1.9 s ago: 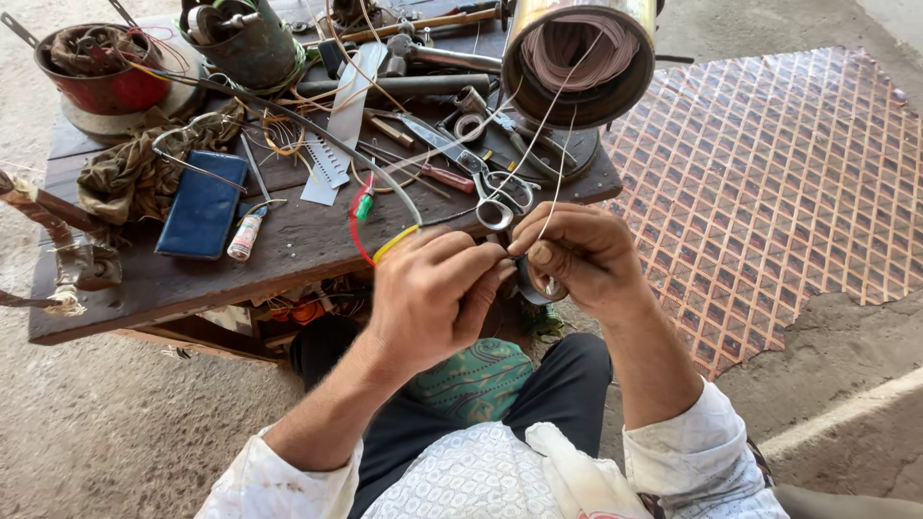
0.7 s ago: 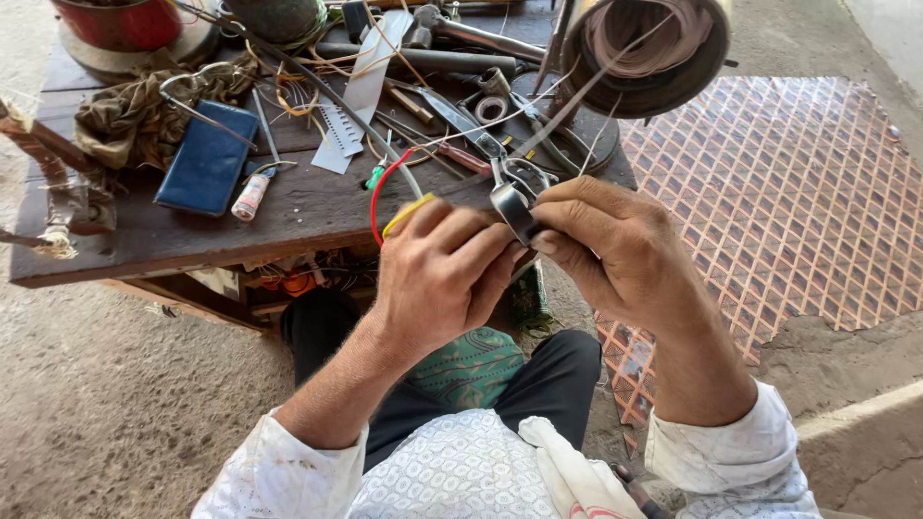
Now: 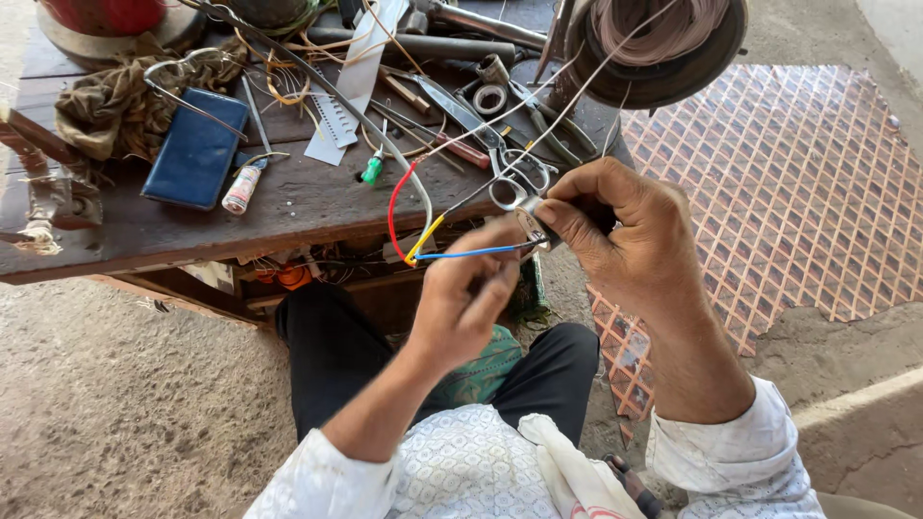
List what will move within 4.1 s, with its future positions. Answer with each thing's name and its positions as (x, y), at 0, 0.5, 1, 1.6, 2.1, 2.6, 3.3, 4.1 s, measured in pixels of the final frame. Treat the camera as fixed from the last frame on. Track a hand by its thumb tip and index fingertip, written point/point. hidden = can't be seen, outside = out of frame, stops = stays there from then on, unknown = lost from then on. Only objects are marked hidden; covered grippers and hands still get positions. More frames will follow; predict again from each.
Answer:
black electrical tape roll: (537, 223) (531, 248) (530, 266) (521, 233) (530, 270) (517, 217) (515, 252) (521, 218)
left hand: (516, 276)/(518, 229) (507, 245)/(535, 208) (527, 254)/(531, 260) (519, 248)/(509, 243) (523, 259)/(532, 238) (502, 232)/(513, 244) (507, 248)/(522, 206) (506, 223)/(508, 244)
right hand: (543, 208)/(557, 201) (550, 229)/(543, 218) (550, 239)/(543, 220) (532, 223)/(549, 213) (539, 232)/(539, 220) (533, 236)/(544, 213) (539, 232)/(537, 217) (535, 243)/(545, 217)

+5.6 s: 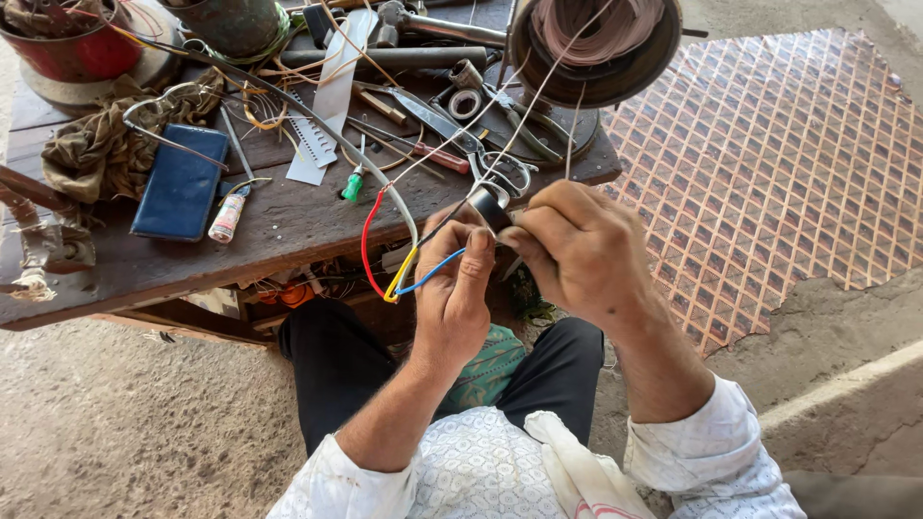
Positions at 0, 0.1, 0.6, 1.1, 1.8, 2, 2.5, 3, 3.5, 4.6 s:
black electrical tape roll: (490, 211) (488, 223) (495, 270) (489, 271) (506, 272) (506, 282) (493, 238) (514, 281) (497, 268) (515, 275)
left hand: (482, 238)/(493, 249) (488, 252)/(484, 261) (487, 261)/(501, 223) (486, 266)/(505, 278) (500, 265)/(499, 233) (502, 271)/(500, 247) (474, 252)/(485, 232) (505, 275)/(508, 239) (486, 264)/(513, 273) (499, 288)/(506, 243)
right hand: (502, 235)/(526, 229) (498, 233)/(525, 232) (521, 246)/(514, 234) (520, 246)/(509, 233) (519, 251)/(510, 232) (520, 253)/(508, 240) (508, 259)/(517, 233) (519, 271)/(506, 246) (517, 261)/(510, 244) (575, 224)/(582, 208)

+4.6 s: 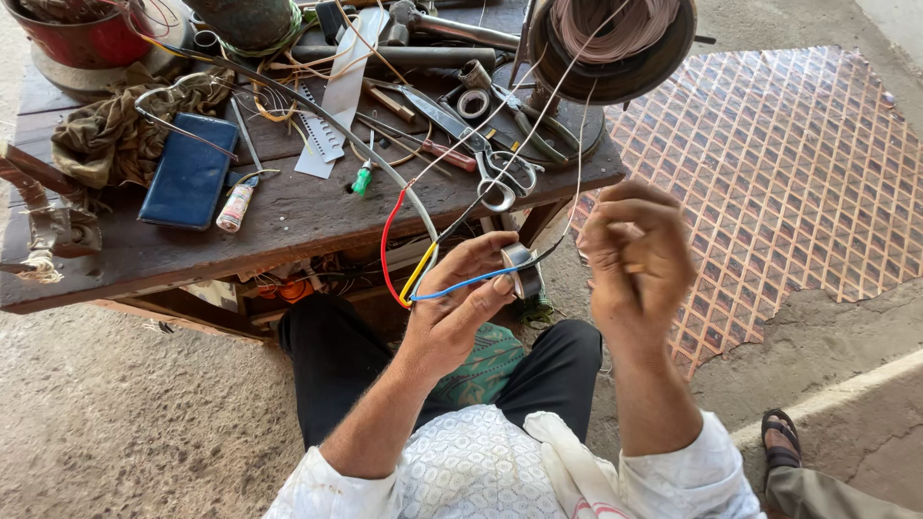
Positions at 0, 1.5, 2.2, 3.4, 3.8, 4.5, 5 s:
black electrical tape roll: (522, 271) (480, 284) hidden (527, 315) (494, 315) (465, 301) (475, 270)
grey cable with red, yellow and blue wires: (423, 213) (446, 179) (427, 173) (430, 188) (426, 205) (384, 214) (418, 191)
left hand: (506, 283)/(514, 240) (469, 255)/(487, 232) (447, 232)/(452, 227) (503, 248)/(501, 253) (457, 311)/(472, 262) (399, 331)/(397, 268) (452, 292)/(450, 260)
right hand: (583, 221)/(591, 206) (483, 263)/(469, 257) (444, 409)/(431, 404) (537, 302)/(526, 281) (503, 300)/(490, 283) (470, 299)/(483, 270) (483, 268)/(494, 256)

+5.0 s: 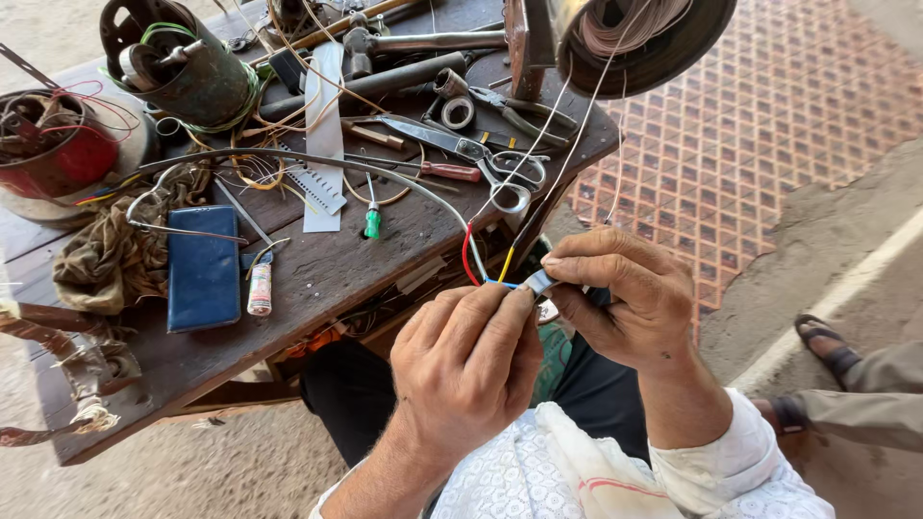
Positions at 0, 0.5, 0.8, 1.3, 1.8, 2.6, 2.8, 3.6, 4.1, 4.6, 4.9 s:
black electrical tape roll: (541, 284) (564, 326) (606, 330) (545, 291) (519, 261) (524, 273) (527, 274) (524, 287) (489, 237) (473, 280) (460, 284)
grey cable with red, yellow and blue wires: (464, 225) (474, 209) (482, 192) (461, 204) (444, 216) (423, 206) (429, 207) (434, 210) (435, 203) (429, 203) (425, 193)
left hand: (534, 315)/(528, 287) (526, 314)/(526, 316) (450, 262)/(433, 224) (488, 258)/(498, 257) (455, 268)/(442, 218) (480, 249)/(463, 210) (495, 260)/(486, 231) (477, 289)/(488, 252) (463, 285)/(462, 274) (439, 272)/(434, 275) (426, 256)/(431, 239)
right hand: (545, 279)/(559, 266) (561, 304)/(555, 285) (602, 306)/(575, 294) (538, 276)/(531, 254) (517, 246)/(508, 226) (512, 251)/(498, 236) (513, 257)/(504, 237) (532, 266)/(493, 193) (455, 240)/(487, 227) (468, 271)/(445, 254) (456, 245)/(433, 254)

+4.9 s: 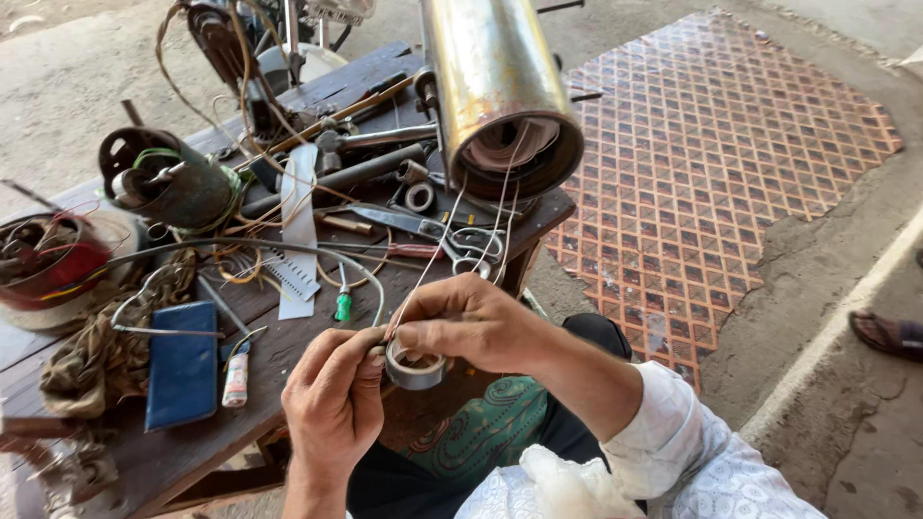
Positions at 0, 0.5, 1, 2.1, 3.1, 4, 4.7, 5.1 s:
black electrical tape roll: (414, 366) (370, 313) (424, 353) (427, 322) (445, 384) (420, 365) (367, 351) (442, 343)
grey cable with red, yellow and blue wires: (375, 284) (344, 271) (346, 288) (312, 292) (347, 295) (371, 284) (365, 298) (372, 297)
left hand: (379, 342)/(382, 327) (390, 358)/(383, 354) (391, 349)/(388, 339) (402, 331)/(396, 311) (413, 370)/(407, 332) (377, 375)/(368, 356) (382, 375)/(367, 368) (404, 354)/(399, 337)
right hand: (406, 330)/(388, 339) (373, 352)/(378, 272) (431, 331)/(407, 318) (434, 310)/(414, 298) (478, 370)/(438, 344) (417, 360)/(395, 341) (399, 385)/(394, 276) (446, 328)/(405, 307)

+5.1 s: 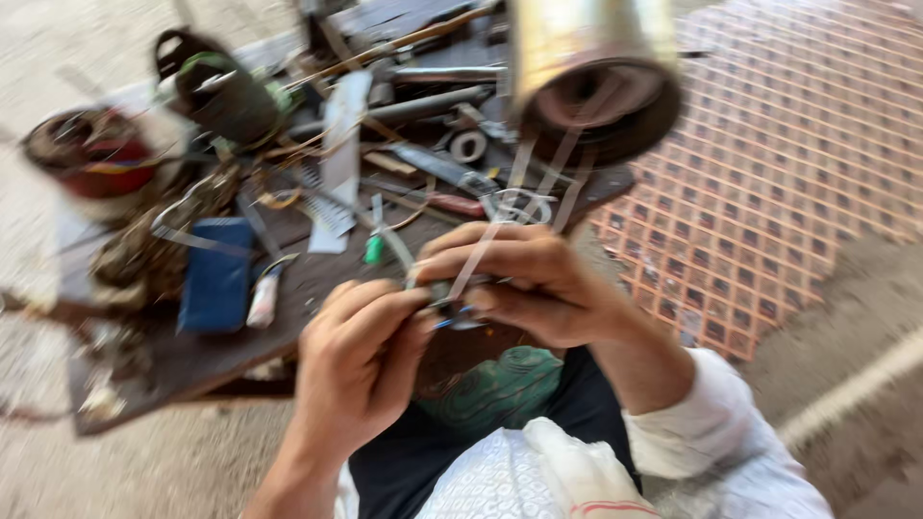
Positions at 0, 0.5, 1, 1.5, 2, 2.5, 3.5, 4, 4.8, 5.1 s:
black electrical tape roll: (464, 313) (492, 315) (456, 310) (477, 298) (483, 330) (436, 287) (461, 322) (461, 266) (514, 294) (506, 296)
grey cable with red, yellow and blue wires: (399, 251) (382, 248) (378, 245) (372, 241) (397, 244) (392, 239) (384, 246) (383, 255) (325, 233) (342, 239)
left hand: (423, 315)/(420, 297) (446, 310)/(442, 289) (467, 319)/(459, 295) (449, 301)/(446, 284) (445, 318)/(444, 303) (454, 326)/(448, 304) (432, 304)/(433, 281) (464, 313)/(458, 298) (457, 286)/(453, 262) (464, 291)/(460, 271)
right hand: (471, 299)/(431, 268) (493, 286)/(473, 272) (492, 330)/(475, 243) (481, 280)/(455, 259) (480, 306)/(464, 290) (450, 322)/(447, 239) (506, 317)/(464, 292) (450, 270)/(443, 213) (513, 263)/(489, 254) (535, 303)/(494, 262)

